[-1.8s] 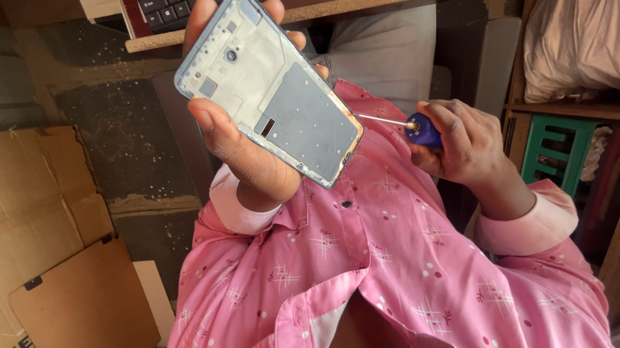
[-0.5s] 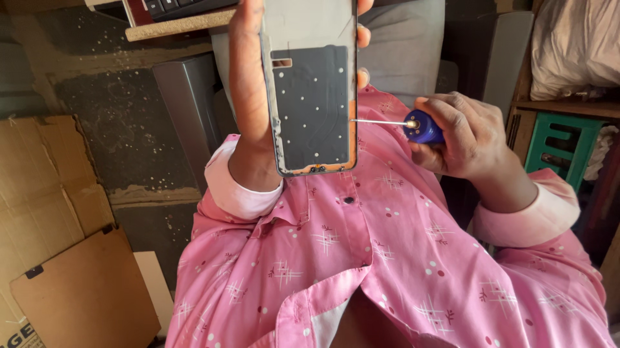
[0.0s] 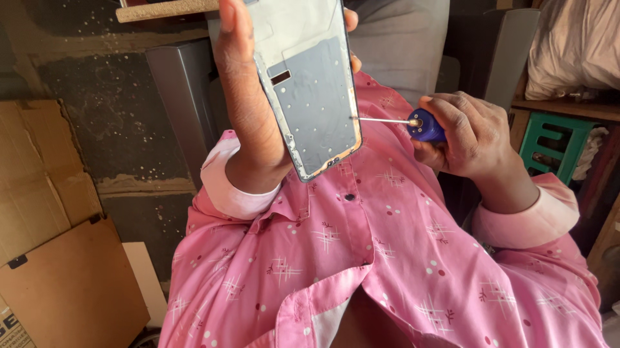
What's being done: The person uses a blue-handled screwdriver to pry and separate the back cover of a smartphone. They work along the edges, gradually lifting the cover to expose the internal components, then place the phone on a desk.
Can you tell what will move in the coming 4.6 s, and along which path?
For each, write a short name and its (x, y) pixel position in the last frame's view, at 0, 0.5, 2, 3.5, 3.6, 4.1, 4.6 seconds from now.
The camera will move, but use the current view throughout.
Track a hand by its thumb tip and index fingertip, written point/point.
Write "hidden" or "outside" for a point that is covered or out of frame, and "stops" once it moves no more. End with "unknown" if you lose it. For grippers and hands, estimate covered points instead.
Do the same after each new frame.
opened smartphone frame with gray back plate: (304, 75) (276, 67) outside outside outside outside outside
blue-handled screwdriver: (422, 126) (423, 124) (400, 72) (429, 108) (417, 93) (361, 95) (377, 90)
left hand: (212, 8)/(306, 10) (181, 46)/(274, 14) outside (54, 80)/(54, 72) (86, 81)/(84, 71) outside outside
right hand: (405, 139)/(428, 98) (405, 139)/(429, 99) (404, 71)/(392, 48) (440, 125)/(411, 106) (425, 104)/(395, 88) (366, 88)/(343, 79) (381, 79)/(360, 70)

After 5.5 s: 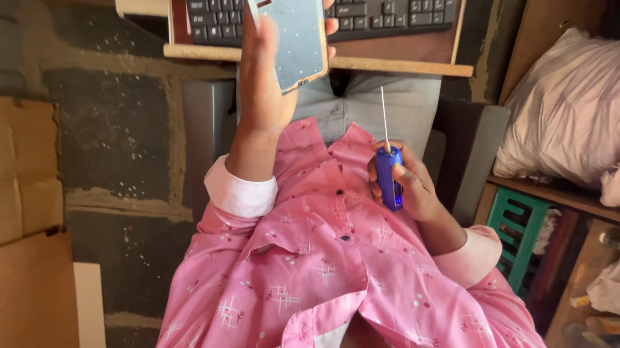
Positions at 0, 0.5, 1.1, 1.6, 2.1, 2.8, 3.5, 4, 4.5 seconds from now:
opened smartphone frame with gray back plate: (293, 19) (317, 64) (314, 75) (310, 77) (300, 76) (321, 80) (325, 79) (330, 78) (337, 79)
blue-handled screwdriver: (388, 164) (377, 164) (374, 163) (373, 162) (374, 162) (380, 159) (398, 151) (414, 151) (419, 146)
left hand: (257, 24)/outside (265, 105)/(303, 46) (279, 134)/(307, 56) (278, 133)/(308, 60) (273, 131)/(298, 52) (295, 129)/(316, 67) (296, 115)/(324, 70) (298, 108)/(331, 69) (302, 101)/(337, 70)
right hand: (397, 166)/(376, 148) (370, 177)/(376, 150) (367, 175)/(374, 146) (366, 176)/(374, 147) (366, 176)/(374, 147) (371, 172)/(381, 143) (387, 158)/(405, 131) (401, 158)/(424, 130) (406, 154)/(428, 125)

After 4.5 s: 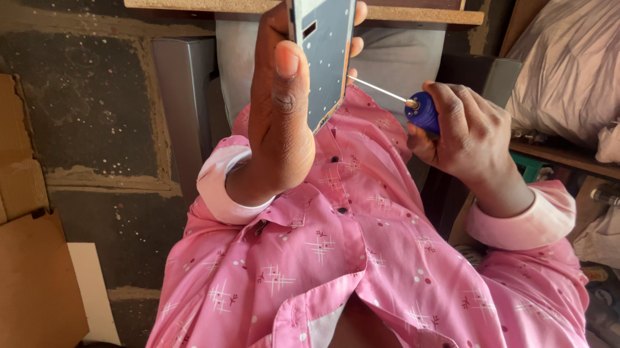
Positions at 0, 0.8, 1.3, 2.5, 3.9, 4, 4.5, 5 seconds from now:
opened smartphone frame with gray back plate: (324, 34) (326, 33) (327, 32) (318, 33) (279, 35) (272, 37) (266, 35) (259, 37)
blue-handled screwdriver: (419, 109) (423, 114) (425, 109) (421, 116) (404, 119) (401, 117) (383, 129) (385, 132)
left hand: (276, 59)/(320, 17) (282, 63)/(328, 20) (284, 67)/(324, 20) (269, 58)/(317, 12) (218, 70)/(298, 15) (215, 87)/(296, 19) (221, 104)/(289, 10) (233, 118)/(285, 3)
right hand: (404, 119)/(430, 84) (407, 122)/(434, 87) (409, 117)/(437, 82) (406, 127)/(432, 91) (394, 129)/(414, 99) (388, 128)/(408, 99) (372, 141)/(390, 109) (372, 148)/(387, 114)

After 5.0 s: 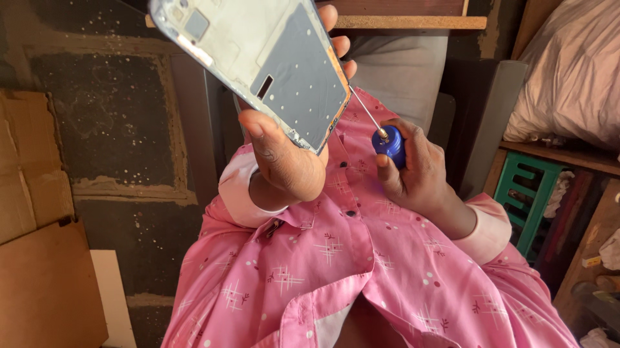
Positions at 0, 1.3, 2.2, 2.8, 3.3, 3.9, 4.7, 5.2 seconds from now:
opened smartphone frame with gray back plate: (266, 56) (251, 57) (273, 56) (257, 62) (251, 69) (233, 112) (243, 127) (226, 95)
blue-handled screwdriver: (387, 140) (387, 141) (389, 133) (399, 136) (392, 138) (385, 152) (379, 157) (377, 161)
left hand: (243, 129)/(290, 25) (226, 129)/(286, 31) (250, 127)/(282, 27) (235, 136)/(289, 30) (236, 144)/(298, 31) (240, 197)/(289, 71) (247, 210)/(296, 80) (224, 182)/(292, 59)
right hand: (375, 155)/(390, 123) (375, 155)/(391, 123) (377, 146)/(393, 114) (386, 146)/(401, 115) (381, 152)/(396, 119) (380, 168)/(382, 135) (374, 176)/(376, 141) (369, 176)/(378, 142)

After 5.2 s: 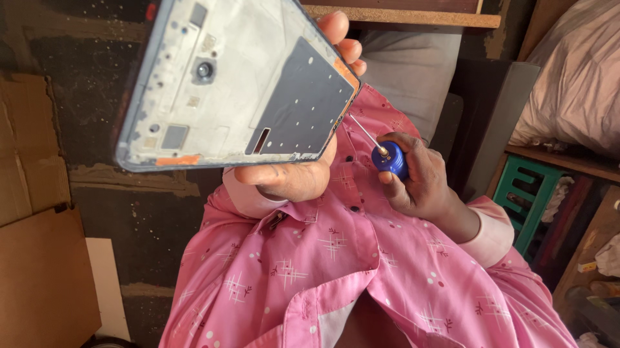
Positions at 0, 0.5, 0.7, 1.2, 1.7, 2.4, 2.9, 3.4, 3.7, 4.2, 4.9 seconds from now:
opened smartphone frame with gray back plate: (240, 85) (254, 86) (255, 87) (253, 82) (250, 72) (250, 66) (261, 53) (263, 94) (256, 104) (243, 83) (237, 75)
blue-handled screwdriver: (387, 158) (391, 153) (389, 153) (392, 149) (394, 143) (394, 142) (403, 136) (390, 146) (384, 148) (386, 144) (389, 142)
left hand: (235, 175)/(309, 50) (243, 174)/(323, 54) (244, 175)/(320, 48) (242, 172)/(316, 41) (235, 162)/(311, 38) (236, 156)/(304, 28) (234, 131)/(311, 32) (253, 179)/(304, 50) (255, 184)/(293, 59) (238, 169)/(299, 50) (233, 168)/(290, 47)
right hand: (379, 173)/(389, 138) (380, 171)/(390, 134) (379, 169)/(389, 133) (381, 166)/(392, 131) (383, 160)/(396, 124) (382, 161)/(396, 124) (389, 150)/(407, 115) (380, 162)/(390, 128) (377, 166)/(382, 132) (376, 163)/(387, 126) (378, 159)/(391, 123)

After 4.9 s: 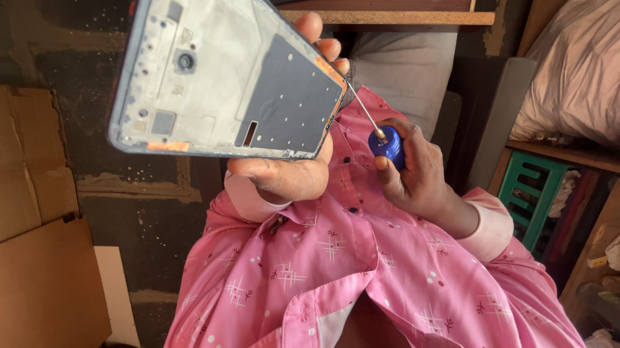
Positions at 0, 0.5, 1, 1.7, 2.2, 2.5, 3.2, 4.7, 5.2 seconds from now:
opened smartphone frame with gray back plate: (229, 79) (225, 71) (269, 50) (265, 54) (270, 50) (278, 52) outside outside outside
blue-handled screwdriver: (385, 142) (391, 134) (435, 104) (412, 123) (410, 122) (408, 118) (405, 107) (450, 127) (463, 171)
left hand: (227, 170)/(282, 50) (220, 160)/(278, 41) (218, 111)/(303, 38) (217, 115)/(301, 30) (221, 111)/(302, 31) (228, 113)/(306, 28) outside (408, 96)/(407, 84) (332, 135)/(333, 121)
right hand: (375, 159)/(387, 123) (379, 147)/(396, 113) (414, 113)/(445, 76) (397, 133)/(422, 99) (393, 132)/(417, 98) (391, 129)/(415, 94) (403, 128)/(400, 95) (439, 152)/(452, 117) (462, 193)/(453, 166)

